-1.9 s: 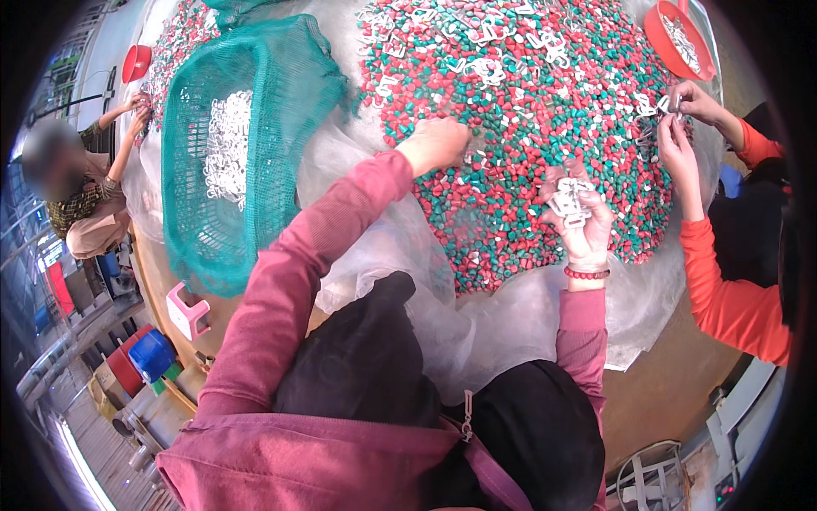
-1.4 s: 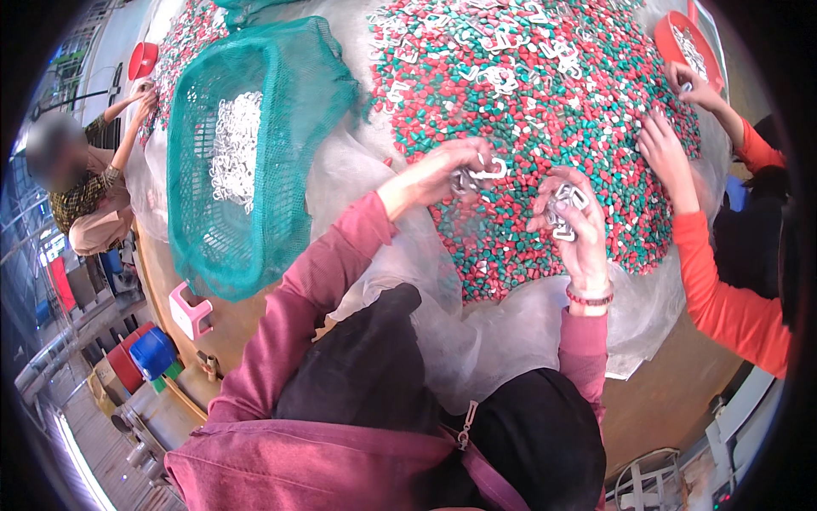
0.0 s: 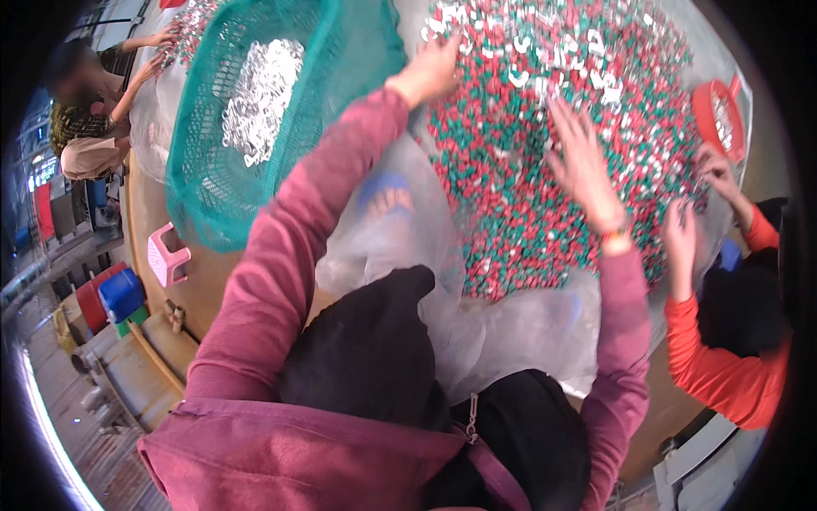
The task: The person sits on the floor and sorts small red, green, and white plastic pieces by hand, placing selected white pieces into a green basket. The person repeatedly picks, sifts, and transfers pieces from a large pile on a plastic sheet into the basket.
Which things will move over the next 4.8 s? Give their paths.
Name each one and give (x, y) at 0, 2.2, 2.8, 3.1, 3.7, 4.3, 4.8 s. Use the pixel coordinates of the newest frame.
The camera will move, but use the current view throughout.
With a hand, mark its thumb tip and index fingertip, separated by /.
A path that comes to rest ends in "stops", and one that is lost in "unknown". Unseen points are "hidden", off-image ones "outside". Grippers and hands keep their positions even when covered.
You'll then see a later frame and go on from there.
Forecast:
bunch of white clips: hidden hidden (565, 181) (533, 180) (531, 169) (581, 226) (559, 206)
right hand: (554, 150)/(551, 99) (713, 209)/(706, 140) (558, 181)/(608, 155) (537, 189)/(548, 170) (527, 171)/(543, 160) (595, 201)/(592, 200) (561, 190)/(561, 187)

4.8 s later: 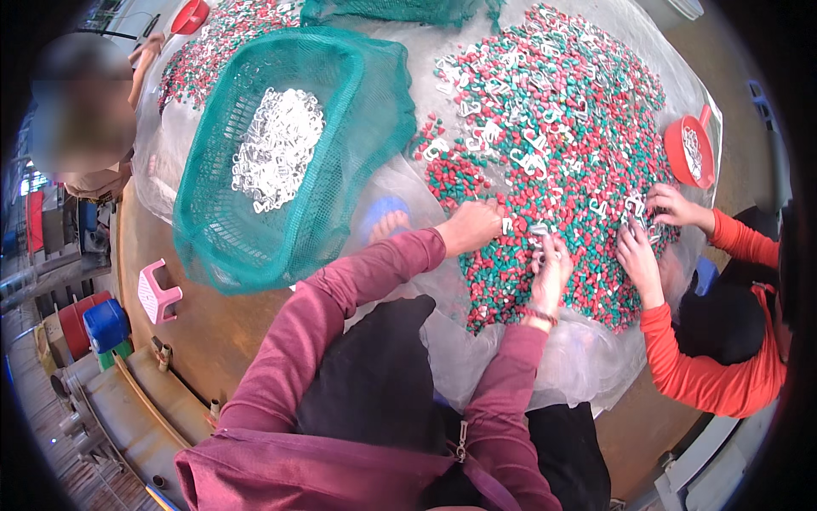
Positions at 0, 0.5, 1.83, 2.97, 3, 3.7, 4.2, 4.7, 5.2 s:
bunch of white clips: (546, 253) (555, 257) (515, 205) (516, 191) (518, 195) (509, 194) (553, 248) (537, 196) (322, 132)
bunch of white clips: hidden (433, 148) hidden hidden hidden (464, 144) (471, 169) (478, 195) (322, 132)
left hand: (496, 230)/(491, 215) (441, 125)/(452, 130) (454, 178)/(450, 165) (497, 172)/(495, 164) (498, 172)/(493, 165) (478, 123)/(479, 126) (507, 168)/(499, 161) (484, 173)/(494, 180) (295, 112)/(318, 100)
right hand: (548, 239)/(548, 236) (574, 238)/(567, 233) (510, 209)/(526, 195) (515, 197)/(524, 193) (514, 198)/(521, 196) (500, 198)/(514, 189) (574, 219)/(558, 223) (518, 199)/(527, 160) (577, 187)/(581, 167)

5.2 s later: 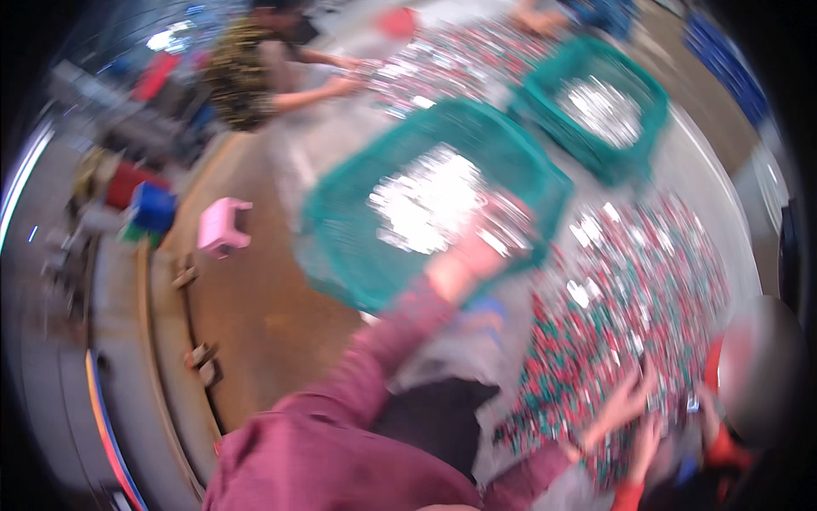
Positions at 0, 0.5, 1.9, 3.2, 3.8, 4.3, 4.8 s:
bunch of white clips: hidden hidden (603, 421) (574, 420) (570, 414) (582, 446) hidden
left hand: (490, 198)/(512, 201) (607, 269)/(604, 238) (616, 387)/(610, 380) (578, 401)/(582, 391) (599, 331)/(601, 351) (582, 356)/(575, 344) (596, 324)/(589, 329)
right hand: (637, 364)/(647, 351) (607, 372)/(644, 367) (597, 418)/(612, 402) (584, 427)/(584, 413) (575, 408)/(574, 408) (602, 449)/(601, 438) (582, 399)/(591, 390)

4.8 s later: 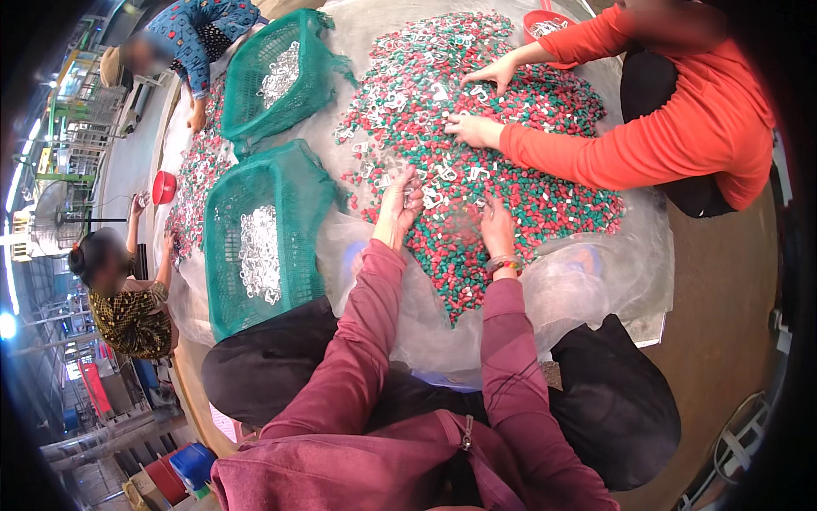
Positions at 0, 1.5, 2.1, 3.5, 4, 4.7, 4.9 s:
bunch of white clips: hidden (516, 219) (482, 213) (480, 193) (521, 202) (487, 175) (479, 174)
left hand: (409, 169)/(413, 177) (450, 180)/(444, 170) (460, 207)/(456, 209) (468, 196)/(452, 189) (416, 165)/(419, 165) (439, 180)/(431, 172) (409, 175)/(414, 175)
right hand: (488, 208)/(488, 196) (518, 199)/(516, 195) (487, 202)/(478, 198) (471, 188)/(468, 174) (520, 183)/(515, 168) (483, 175)/(486, 166) (478, 178)/(483, 168)

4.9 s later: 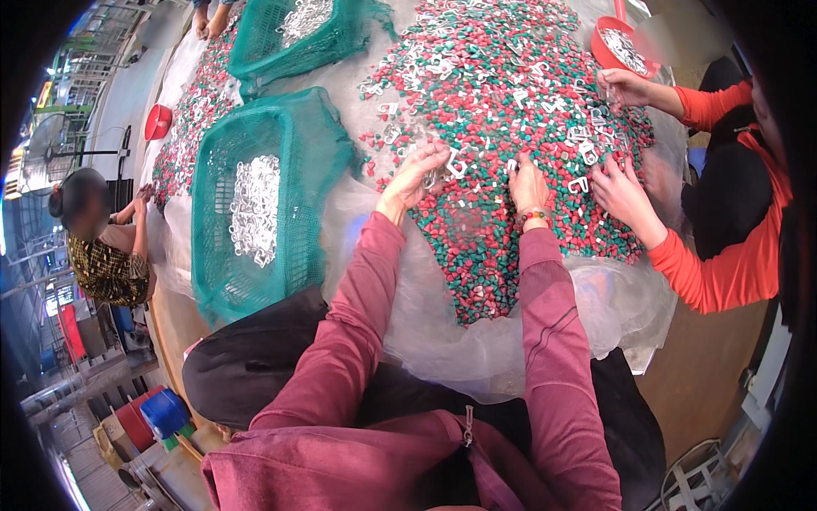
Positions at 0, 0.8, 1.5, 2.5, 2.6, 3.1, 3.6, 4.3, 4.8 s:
bunch of white clips: (513, 166) (546, 228) (458, 201) hidden hidden hidden hidden hidden hidden
left hand: (445, 154)/(449, 154) (482, 174)/(476, 173) (447, 174)/(458, 169) (428, 120)/(412, 113) (425, 126)/(399, 112) (420, 78)/(401, 64) (475, 153)/(466, 147) (487, 184)/(481, 171) (459, 188)/(456, 182)
right hand: (512, 171)/(518, 161) (555, 215)/(554, 197) (466, 201)/(466, 169) (499, 187)/(530, 149) (503, 166)/(533, 129) (483, 91)/(502, 69) (478, 159)/(487, 144) (503, 192)/(510, 168) (485, 217)/(491, 201)

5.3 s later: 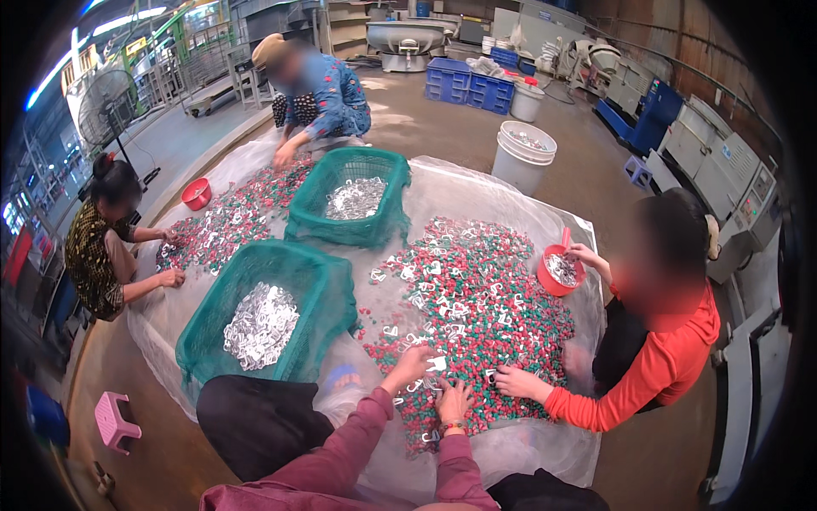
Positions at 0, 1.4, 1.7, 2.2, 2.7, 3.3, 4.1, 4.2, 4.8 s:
bunch of white clips: hidden (417, 349) (409, 351) hidden hidden hidden hidden hidden (438, 371)
bunch of white clips: hidden (458, 385) (470, 385) (488, 386) (453, 414) (427, 437) (451, 405) (453, 406) (473, 393)
left hand: (436, 362)/(440, 354) (425, 349)/(428, 353) (397, 320)/(414, 333) (394, 399)/(381, 385) (398, 389)/(383, 375) (400, 363)/(395, 369) (425, 399)/(424, 381) (425, 399)/(423, 381) (445, 367)/(447, 355)
right hand: (440, 391)/(443, 382) (453, 382)/(454, 375) (428, 385)/(437, 375) (486, 382)/(492, 378) (447, 408)/(435, 403) (429, 435)/(431, 428) (453, 397)/(451, 378) (452, 397)/(452, 379) (481, 385)/(481, 358)

